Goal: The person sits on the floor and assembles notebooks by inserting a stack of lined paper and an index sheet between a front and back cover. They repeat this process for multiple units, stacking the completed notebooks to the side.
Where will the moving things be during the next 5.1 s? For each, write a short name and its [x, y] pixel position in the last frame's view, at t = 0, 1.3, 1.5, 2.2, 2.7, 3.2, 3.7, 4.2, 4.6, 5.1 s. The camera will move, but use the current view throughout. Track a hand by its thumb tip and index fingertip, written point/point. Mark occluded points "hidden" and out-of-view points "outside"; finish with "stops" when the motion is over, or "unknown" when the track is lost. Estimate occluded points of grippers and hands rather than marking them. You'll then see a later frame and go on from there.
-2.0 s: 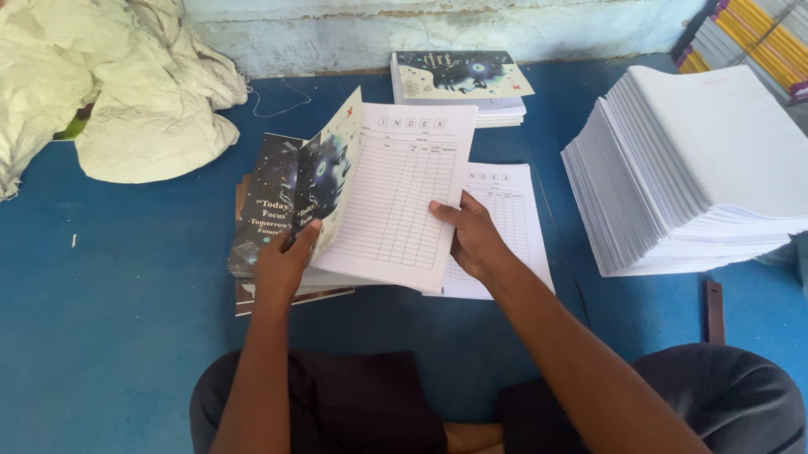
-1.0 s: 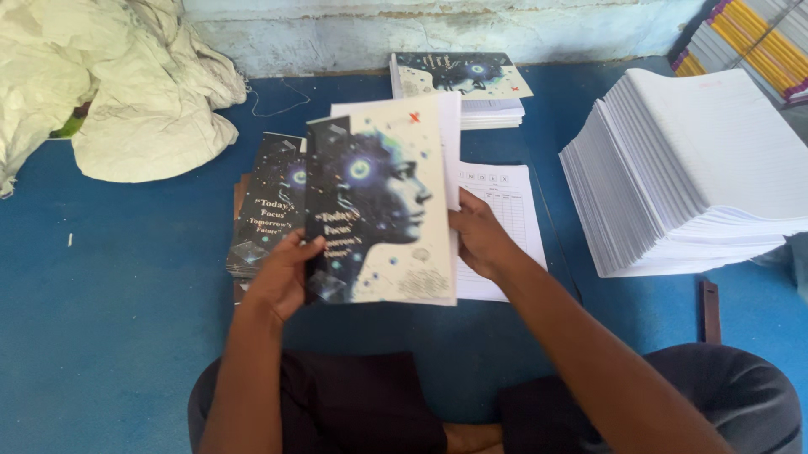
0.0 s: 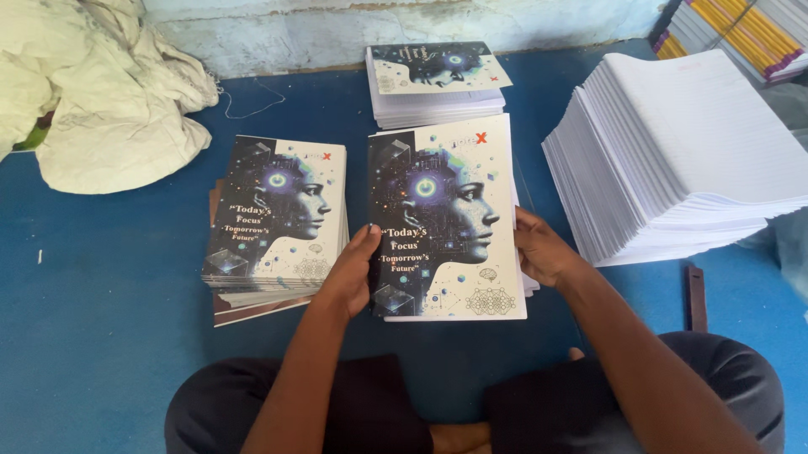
printed notebook cover with face artwork: [444, 217] [450, 216] [448, 218] [444, 224] [439, 229] [432, 219] [463, 104] [455, 72] [446, 73] [433, 63]
left hand: [376, 226]/[395, 232] [395, 234]/[402, 231] [395, 233]/[400, 229] [394, 234]/[398, 231] [386, 235]/[393, 233] [346, 220]/[370, 224] [348, 218]/[362, 221] [356, 211]/[371, 217] [361, 203]/[375, 212] [367, 204]/[382, 213]
right hand: [493, 233]/[483, 214] [495, 229]/[496, 219] [492, 227]/[484, 221] [489, 218]/[485, 207] [494, 238]/[482, 223] [487, 236]/[475, 219] [493, 141]/[488, 130] [456, 92]/[454, 94] [438, 88]/[434, 93] [423, 87]/[419, 92]

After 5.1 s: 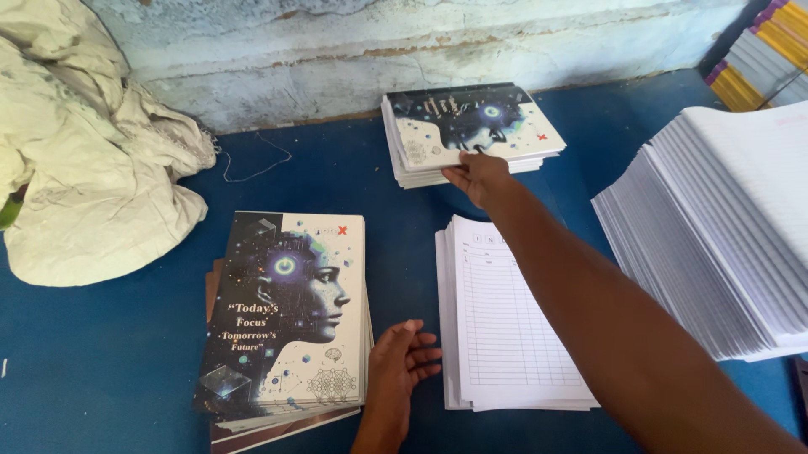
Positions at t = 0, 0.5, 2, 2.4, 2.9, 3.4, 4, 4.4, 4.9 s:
folded white index sheet: [515, 315] [515, 315] [515, 315] [515, 315] [515, 315] [515, 315] [502, 313] [472, 320] [466, 312]
left hand: [408, 323]/[424, 328] [415, 323]/[429, 328] [480, 401]/[461, 349] [478, 402]/[463, 359] [486, 415]/[470, 366] [488, 414]/[469, 367] [456, 379]/[447, 365] [448, 378]/[419, 343] [431, 372]/[394, 330]
right hand: [463, 154]/[456, 159] [450, 156]/[456, 180] [515, 258]/[519, 283] [536, 346]/[552, 326] [537, 374]/[586, 332] [534, 399]/[595, 374] [520, 405]/[533, 356] [487, 447]/[486, 381] [518, 418]/[512, 377]

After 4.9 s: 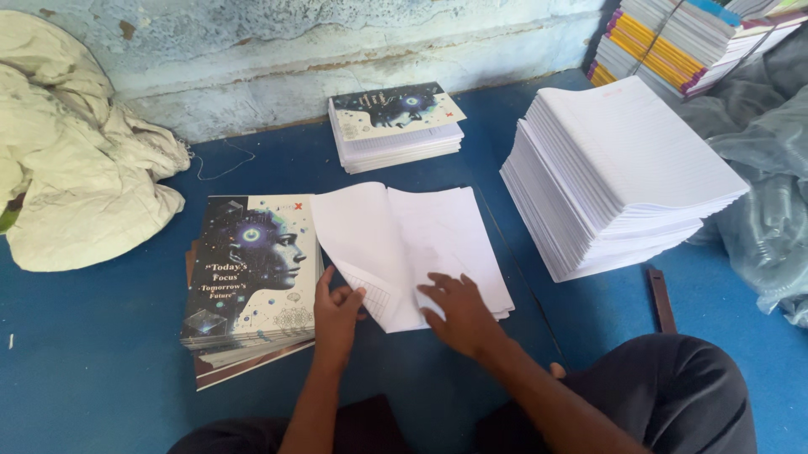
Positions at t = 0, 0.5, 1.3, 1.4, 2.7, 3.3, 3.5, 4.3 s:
folded white index sheet: [394, 256] [400, 255] [405, 254] [403, 253] [402, 252] [402, 253] [401, 254] [379, 246]
bundle of lined paper: [639, 144] [639, 144] [631, 139] [630, 136] [608, 167] [610, 148] [552, 160] [451, 237]
left hand: [361, 291]/[334, 269] [363, 287]/[347, 270] [366, 287]/[351, 268] [366, 287]/[351, 269] [363, 285]/[348, 268] [362, 285]/[348, 267] [358, 286]/[342, 267] [367, 284]/[359, 256]
right hand: [425, 312]/[420, 285] [509, 192]/[517, 168] [582, 174]/[606, 170] [580, 176]/[602, 169] [618, 176]/[645, 155] [647, 151]/[654, 127] [589, 169]/[592, 149] [476, 246]/[483, 226]

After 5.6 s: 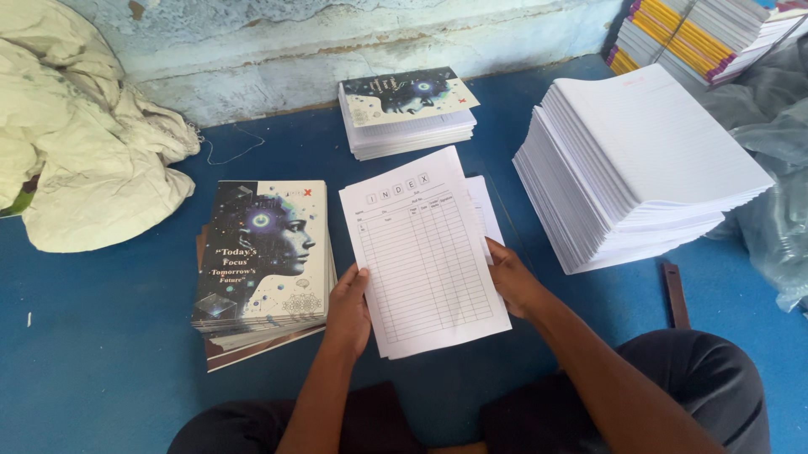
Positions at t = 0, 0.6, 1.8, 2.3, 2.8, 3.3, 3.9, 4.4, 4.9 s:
left hand: [364, 269]/[375, 259] [362, 268]/[377, 259] [381, 275]/[382, 266] [377, 272]/[378, 261] [379, 272]/[382, 256] [384, 276]/[389, 261] [375, 275]/[378, 264] [374, 275]/[381, 265] [324, 273]/[316, 265]
right hand: [465, 264]/[461, 237] [462, 265]/[456, 243] [457, 268]/[449, 250] [465, 247]/[453, 249] [446, 275]/[447, 262] [501, 225]/[463, 234] [455, 265]/[453, 251] [455, 275]/[450, 250] [468, 256]/[464, 237]

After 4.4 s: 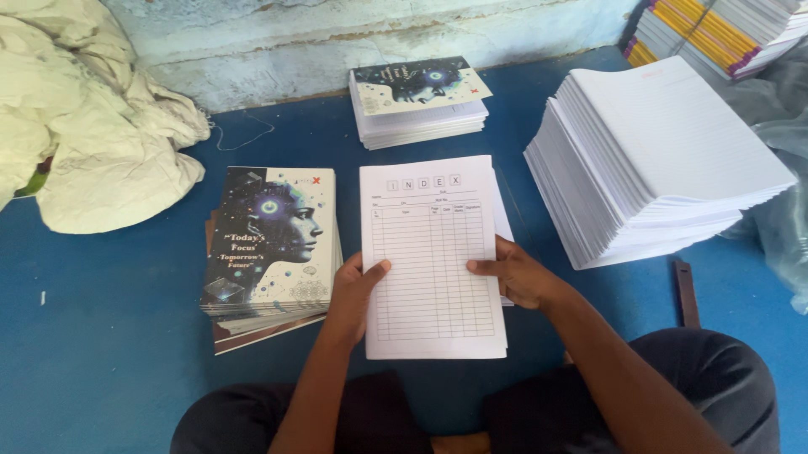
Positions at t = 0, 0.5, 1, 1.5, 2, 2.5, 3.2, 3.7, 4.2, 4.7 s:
folded white index sheet: [432, 256] [447, 238] [448, 241] [448, 241] [449, 243] [447, 246] [399, 233] [387, 230] [395, 209] [458, 218]
printed notebook cover with face artwork: [273, 235] [267, 235] [278, 238] [288, 233] [288, 228] [288, 230] [289, 232] [293, 238] [296, 230] [369, 244]
left hand: [385, 263]/[392, 253] [335, 259]/[327, 251] [299, 306]/[290, 267] [316, 284]/[316, 274] [310, 264]/[309, 275] [305, 263]/[305, 272] [328, 277]/[322, 274] [279, 269]/[238, 273] [251, 261]/[250, 249] [307, 260]/[311, 242]
right hand: [467, 265]/[462, 240] [480, 247]/[477, 227] [480, 248]/[475, 231] [481, 247]/[478, 231] [482, 248]/[478, 232] [479, 250]/[477, 234] [409, 246]/[413, 231] [393, 244]/[397, 225] [392, 236]/[392, 215] [446, 241]/[441, 218]

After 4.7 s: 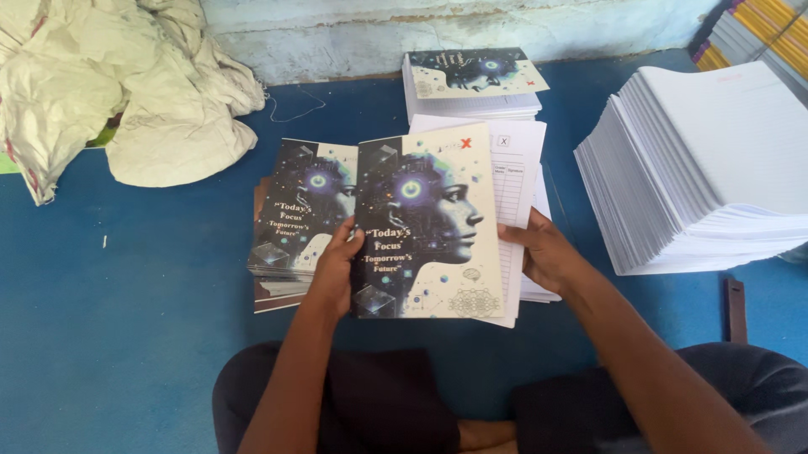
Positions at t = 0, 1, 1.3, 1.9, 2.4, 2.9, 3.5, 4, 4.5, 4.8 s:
printed notebook cover with face artwork: [425, 223] [456, 240] [457, 240] [458, 240] [464, 237] [459, 243] [446, 239] [449, 248] [448, 242] [459, 217]
left hand: [360, 233]/[363, 216] [383, 233]/[397, 228] [383, 232]/[398, 227] [389, 234]/[402, 229] [402, 242]/[414, 238] [408, 248]/[413, 243] [396, 247]/[401, 240] [400, 250]/[407, 242] [392, 234]/[404, 236] [368, 228]/[379, 227]
right hand: [499, 230]/[495, 207] [503, 248]/[495, 223] [504, 249]/[494, 226] [503, 252]/[493, 231] [509, 243]/[503, 238] [501, 249]/[490, 236] [494, 239]/[496, 221] [505, 255]/[493, 243] [504, 247]/[492, 237] [513, 231]/[503, 219]

